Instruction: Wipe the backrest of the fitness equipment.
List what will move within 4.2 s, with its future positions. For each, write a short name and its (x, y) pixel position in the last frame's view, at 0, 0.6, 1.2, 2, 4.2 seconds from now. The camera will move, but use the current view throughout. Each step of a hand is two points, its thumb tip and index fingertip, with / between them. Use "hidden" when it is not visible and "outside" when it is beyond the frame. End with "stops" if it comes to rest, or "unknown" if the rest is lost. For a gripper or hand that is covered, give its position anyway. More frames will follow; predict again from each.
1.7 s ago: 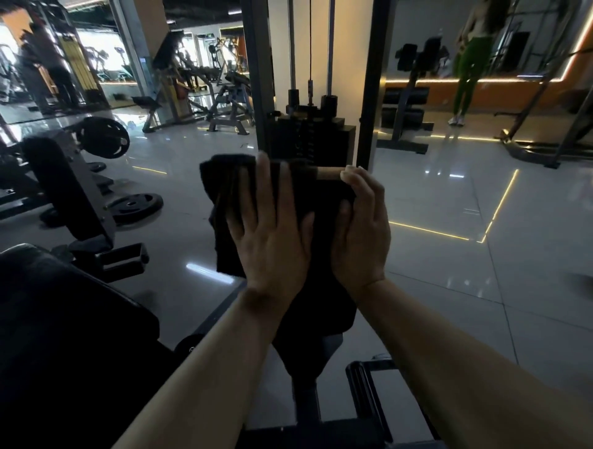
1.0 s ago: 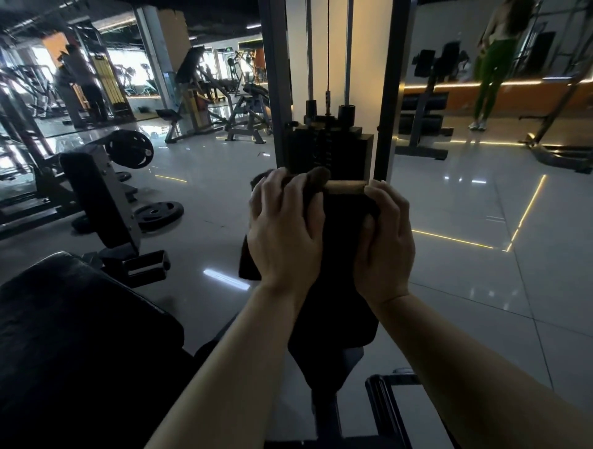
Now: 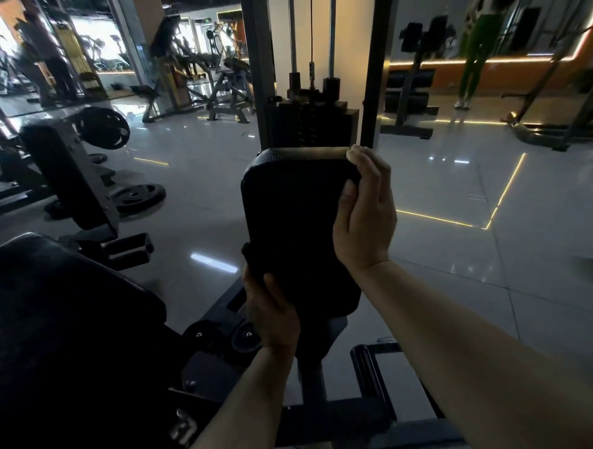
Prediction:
dark brown cleaning cloth: (256, 267) (250, 251) (247, 245) (256, 179) (354, 286)
left hand: (265, 268)/(259, 255) (256, 251)/(258, 241) (251, 251)/(247, 239) (346, 134)/(338, 157) (296, 161)/(301, 150)
right hand: (349, 174)/(352, 148) (349, 177)/(351, 149) (347, 175)/(347, 150) (368, 164)/(355, 149) (339, 289)/(364, 261)

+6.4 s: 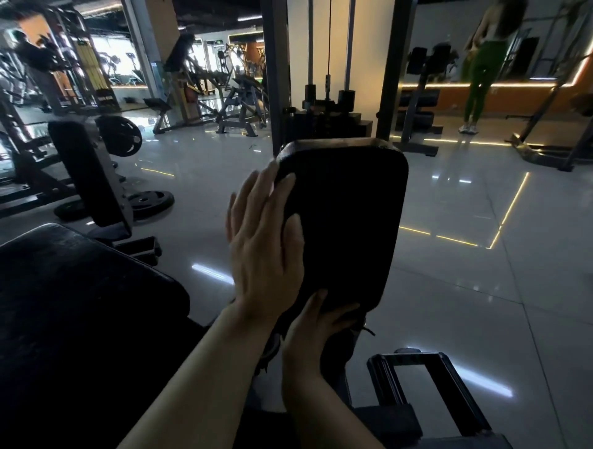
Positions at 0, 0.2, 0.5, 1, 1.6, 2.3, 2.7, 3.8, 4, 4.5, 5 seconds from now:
dark brown cleaning cloth: hidden hidden hidden (296, 299) (282, 261) (291, 154) (284, 155) hidden hidden hidden hidden

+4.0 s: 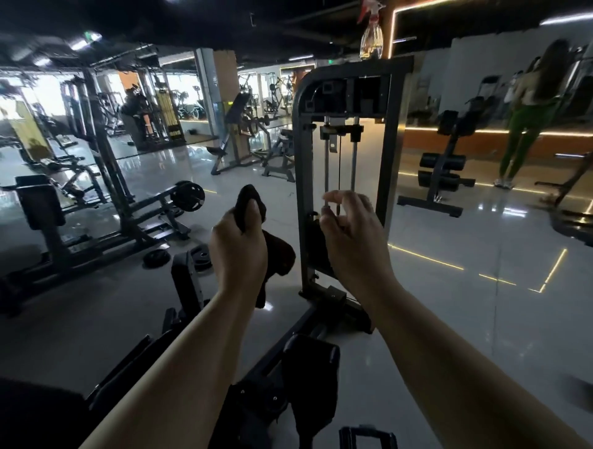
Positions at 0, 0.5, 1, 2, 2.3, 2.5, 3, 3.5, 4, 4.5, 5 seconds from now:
dark brown cleaning cloth: (264, 243) (43, 259) hidden outside outside outside outside (68, 185) (154, 213) (184, 255) (173, 255)
left hand: (248, 197)/(255, 210) outside/(36, 217) unknown
right hand: (320, 206)/(320, 192) (119, 165)/(125, 144) unknown

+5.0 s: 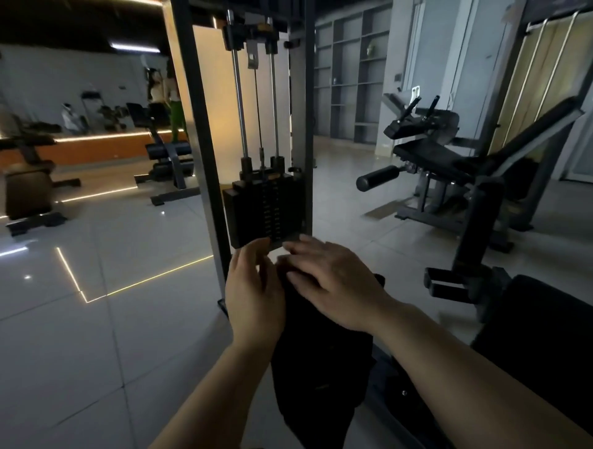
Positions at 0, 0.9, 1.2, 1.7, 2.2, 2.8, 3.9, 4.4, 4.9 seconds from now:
dark brown cleaning cloth: (315, 282) (338, 278) (326, 278) (330, 281) (342, 283) (366, 309) (373, 319) (364, 303) (374, 327)
left hand: (266, 259)/(270, 240) (265, 280)/(276, 263) (274, 277)/(289, 263) (276, 278)/(288, 264) (276, 278)/(289, 265) (285, 291)/(286, 270) (286, 293)/(286, 271) (287, 293)/(291, 275) (286, 293)/(288, 277)
right hand: (289, 270)/(276, 260) (339, 264)/(328, 257) (285, 285)/(280, 268) (311, 275)/(307, 268) (346, 263)/(334, 270) (347, 336)/(369, 302) (356, 346)/(378, 314) (360, 314)/(378, 283) (372, 330)/(376, 300)

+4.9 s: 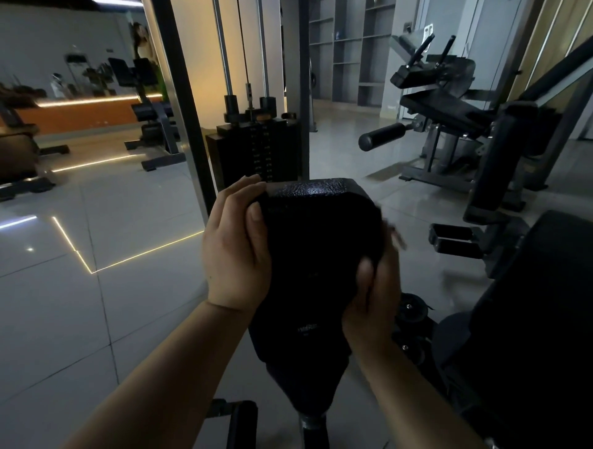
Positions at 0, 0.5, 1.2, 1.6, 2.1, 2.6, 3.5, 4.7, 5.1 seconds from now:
dark brown cleaning cloth: (372, 250) (363, 310) (370, 289) (366, 292) (360, 214) (356, 213) (362, 298) (299, 223) (283, 278)
left hand: (248, 196)/(257, 185) (246, 198)/(255, 185) (244, 199)/(254, 188) (244, 198)/(255, 184) (245, 199)/(255, 185) (245, 199)/(255, 186) (250, 193)/(263, 179) (361, 229)/(304, 174) (316, 280)/(273, 240)
right hand: (369, 251)/(377, 218) (361, 312)/(359, 284) (366, 277)/(364, 253) (348, 289)/(371, 256) (337, 255)/(348, 211) (319, 232)/(334, 189) (309, 300)/(318, 272) (408, 217)/(402, 181) (353, 216)/(357, 179)

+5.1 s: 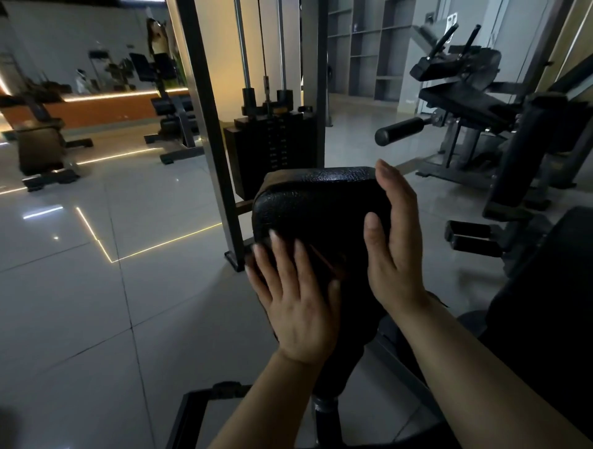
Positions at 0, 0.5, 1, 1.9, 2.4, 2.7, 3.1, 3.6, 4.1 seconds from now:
dark brown cleaning cloth: (301, 264) (299, 278) (293, 239) (274, 242) (268, 268) (287, 169) (273, 305) (263, 252) (255, 196)
left hand: (334, 267)/(292, 227) (331, 283)/(289, 248) (320, 246)/(271, 215) (293, 238)/(254, 211) (286, 266)/(260, 245) (299, 157)/(292, 143) (296, 304)/(269, 277) (283, 255)/(261, 231) (263, 201)/(257, 184)
right hand: (373, 204)/(377, 168) (367, 208)/(382, 172) (358, 209)/(381, 168) (353, 213)/(387, 175) (353, 213)/(384, 173) (353, 213)/(387, 172) stops

